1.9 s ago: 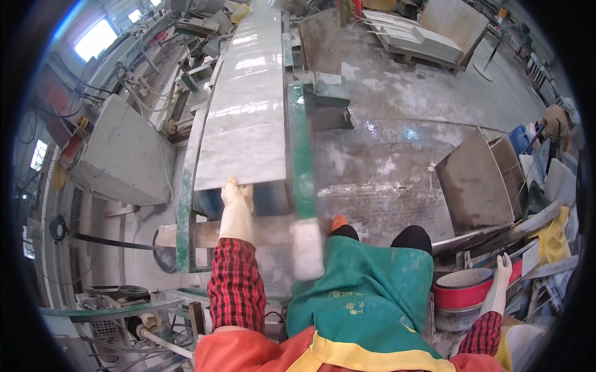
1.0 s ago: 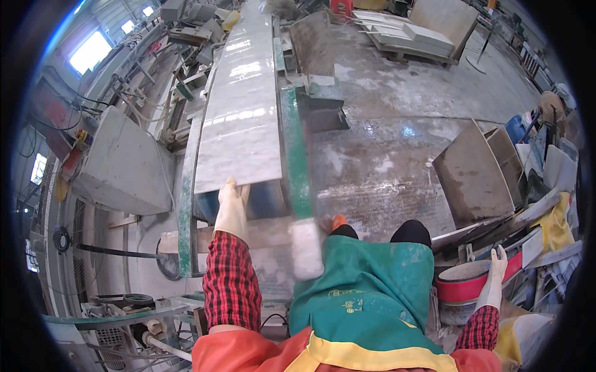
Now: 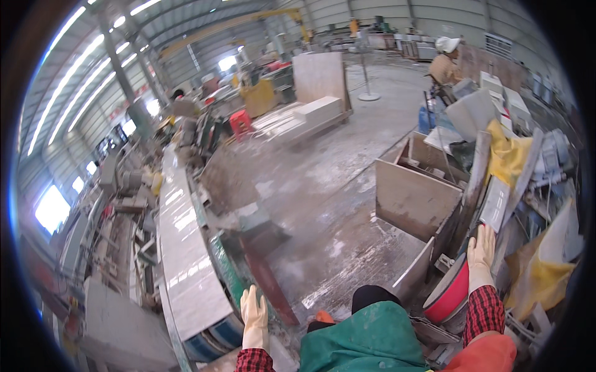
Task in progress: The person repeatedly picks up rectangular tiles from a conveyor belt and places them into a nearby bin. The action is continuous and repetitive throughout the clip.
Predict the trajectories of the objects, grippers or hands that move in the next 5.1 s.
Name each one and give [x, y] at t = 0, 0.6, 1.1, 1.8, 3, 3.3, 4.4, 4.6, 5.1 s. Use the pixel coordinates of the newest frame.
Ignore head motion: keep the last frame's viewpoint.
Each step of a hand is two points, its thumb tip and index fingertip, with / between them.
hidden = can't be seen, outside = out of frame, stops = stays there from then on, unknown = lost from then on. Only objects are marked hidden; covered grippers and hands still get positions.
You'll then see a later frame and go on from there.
right hand: [473, 240]/[482, 226] [487, 220]/[493, 218] [485, 219]/[493, 212] [482, 223]/[490, 216] [478, 230]/[485, 220] [477, 232]/[484, 221] [473, 239]/[480, 228] [473, 241]/[479, 229] [470, 244]/[476, 233]

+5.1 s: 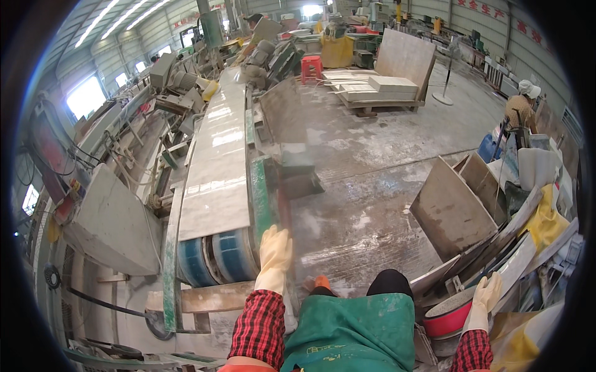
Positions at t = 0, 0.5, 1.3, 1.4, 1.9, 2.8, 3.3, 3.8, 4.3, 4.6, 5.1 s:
white rectangular marble tile: [517, 262] [517, 262] [517, 262] [517, 262] [514, 279] [253, 223] [217, 237] [214, 236] [212, 238] [212, 238] [217, 229]
left hand: [290, 240]/[286, 233] [291, 240]/[287, 233] [289, 239]/[286, 233] [283, 238]/[281, 231] [286, 238]/[285, 231] [260, 233]/[255, 226] [217, 245]/[210, 241] [211, 239]/[211, 238] [209, 240]/[211, 243] [205, 240]/[212, 244] [277, 233]/[268, 219]
right hand: [487, 279]/[497, 273] [484, 281]/[494, 273] [471, 283]/[484, 276] [474, 281]/[492, 276] [499, 284]/[506, 285] [304, 243]/[285, 223] [421, 236]/[423, 218] [472, 275]/[478, 262] [464, 280]/[470, 267] [464, 279]/[470, 266] [502, 271]/[511, 265]

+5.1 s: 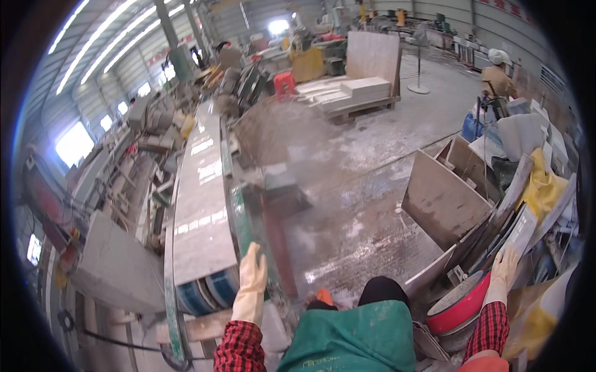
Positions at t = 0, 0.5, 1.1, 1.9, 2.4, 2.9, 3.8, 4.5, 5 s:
left hand: [261, 256]/[251, 244] [262, 262]/[250, 248] [262, 261]/[250, 247] [266, 261]/[254, 247] [267, 260]/[258, 251] [268, 260]/[256, 248] [269, 260]/[255, 247] [272, 258]/[259, 248] [271, 255]/[265, 248]
right hand: [503, 252]/[512, 244] [506, 248]/[513, 245] [503, 251]/[511, 245] [502, 255]/[510, 249] [499, 257]/[508, 250] [497, 258]/[505, 252] [492, 263]/[501, 256] [486, 274]/[505, 263] [509, 228]/[513, 225]

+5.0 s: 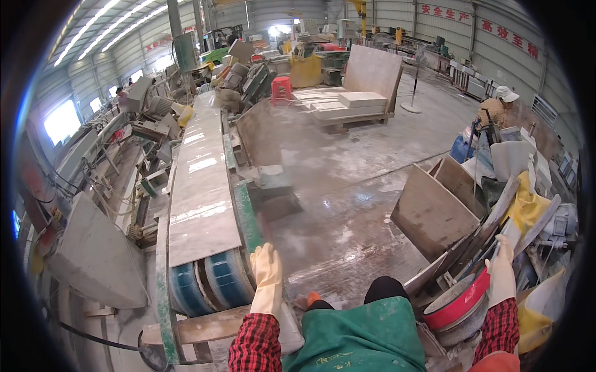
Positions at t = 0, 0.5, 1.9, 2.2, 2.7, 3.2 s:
white rectangular marble tile: [507, 242] [305, 210] [206, 267] [206, 267] stops
left hand: [278, 253]/[271, 246] [308, 234]/[306, 225] [201, 268]/[202, 267] [201, 267]/[207, 272] [198, 273]/[208, 278] [249, 266]/[246, 260]
right hand: [498, 235]/[501, 233] [344, 246]/[325, 221] [479, 269]/[489, 261] [477, 272]/[486, 263] [475, 275]/[485, 266] [489, 259]/[497, 250]

